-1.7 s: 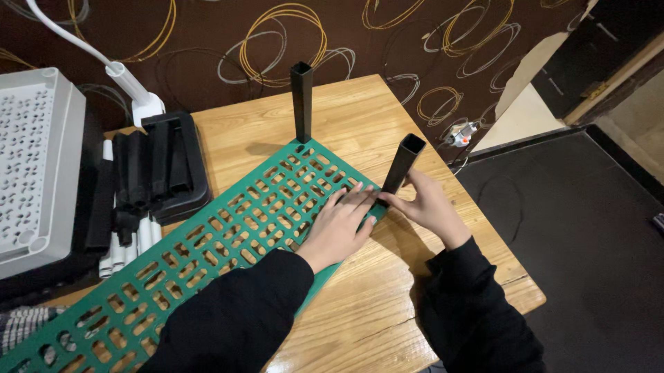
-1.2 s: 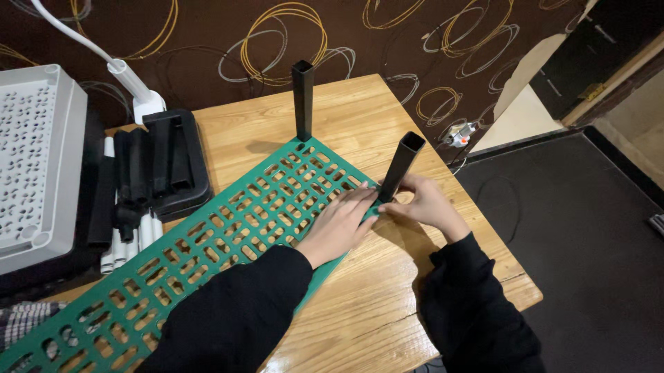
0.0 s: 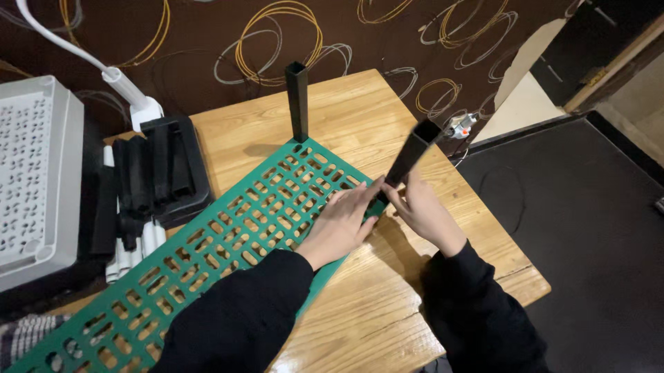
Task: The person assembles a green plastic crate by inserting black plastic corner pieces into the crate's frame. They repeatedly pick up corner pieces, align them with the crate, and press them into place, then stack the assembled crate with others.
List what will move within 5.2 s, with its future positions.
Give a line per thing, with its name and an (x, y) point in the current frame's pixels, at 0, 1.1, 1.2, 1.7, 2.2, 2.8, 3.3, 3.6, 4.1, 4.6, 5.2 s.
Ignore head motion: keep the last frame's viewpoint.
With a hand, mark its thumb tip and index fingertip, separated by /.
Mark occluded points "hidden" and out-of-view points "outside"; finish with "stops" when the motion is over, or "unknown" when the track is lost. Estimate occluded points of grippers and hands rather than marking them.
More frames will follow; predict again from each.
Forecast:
black square plastic tube: (408, 159) (154, 189) (123, 187) (103, 187) (103, 186) (112, 195) stops
black square plastic tube: (298, 104) (298, 104) (298, 104) (298, 104) (298, 104) (298, 104) (298, 104) (298, 104) (298, 104) (332, 133) (331, 136)
green perforated plastic panel: (202, 269) (202, 269) (202, 269) (202, 269) (202, 269) (202, 269) (216, 298) (217, 307) (215, 326) (212, 330) (208, 333)
left hand: (375, 219)/(377, 177) (153, 272)/(128, 247) (157, 276)/(139, 251) (156, 275)/(123, 251) (155, 272)/(125, 250) (156, 274)/(126, 257) (198, 281)/(202, 257) (199, 293)/(203, 267) (299, 214)/(293, 191) (322, 206)/(315, 182) (319, 207)/(313, 181)
right hand: (386, 188)/(396, 174) (168, 229)/(169, 193) (139, 225)/(133, 201) (100, 216)/(99, 195) (110, 230)/(111, 206) (181, 223)/(180, 207) (313, 202)/(312, 183) (315, 211)/(314, 191) (325, 228)/(327, 207) (324, 156)/(340, 138) (321, 167)/(334, 154)

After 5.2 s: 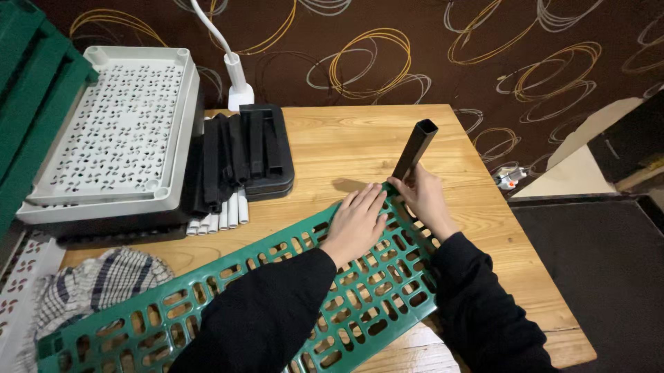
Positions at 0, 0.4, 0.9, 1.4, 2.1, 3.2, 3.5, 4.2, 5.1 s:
black square plastic tube: (413, 152) (413, 153) (416, 155) (438, 145) (433, 146) (425, 146) (426, 147) (412, 155) (393, 200)
left hand: (384, 215)/(382, 190) (384, 216)/(382, 191) (384, 216)/(383, 191) (384, 214)/(382, 191) (384, 213)/(382, 190) (383, 214)/(386, 184) (384, 215)/(388, 185) (380, 202)/(367, 192) (355, 204)/(351, 186)
right hand: (390, 179)/(404, 170) (391, 179)/(403, 171) (391, 177)/(405, 170) (409, 164)/(423, 156) (405, 163)/(419, 155) (411, 161)/(410, 166) (411, 162)/(410, 164) (384, 179)/(393, 167) (357, 210)/(365, 186)

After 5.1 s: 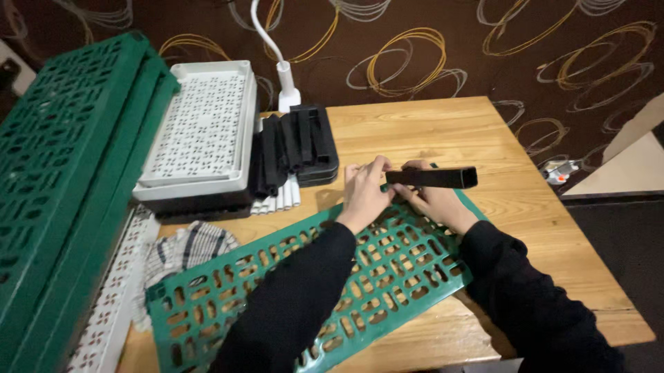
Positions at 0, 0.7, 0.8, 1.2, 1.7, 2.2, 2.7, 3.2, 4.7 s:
black square plastic tube: (431, 178) (293, 184) (302, 181) (309, 174) (317, 165) (315, 165) (286, 117) (278, 133) (274, 141)
left hand: (395, 185)/(390, 167) (293, 234)/(287, 209) (297, 236)/(294, 208) (304, 229)/(292, 200) (289, 218)/(290, 211) (280, 218)/(274, 216) (273, 212)/(268, 209) (276, 217)/(272, 213) (270, 211)/(261, 191)
right hand: (397, 189)/(404, 168) (309, 206)/(310, 181) (306, 210)/(306, 196) (304, 220)/(305, 202) (308, 211)/(305, 195) (302, 208)/(307, 190) (292, 144)/(298, 117) (277, 158)/(283, 143) (290, 191)/(285, 180)

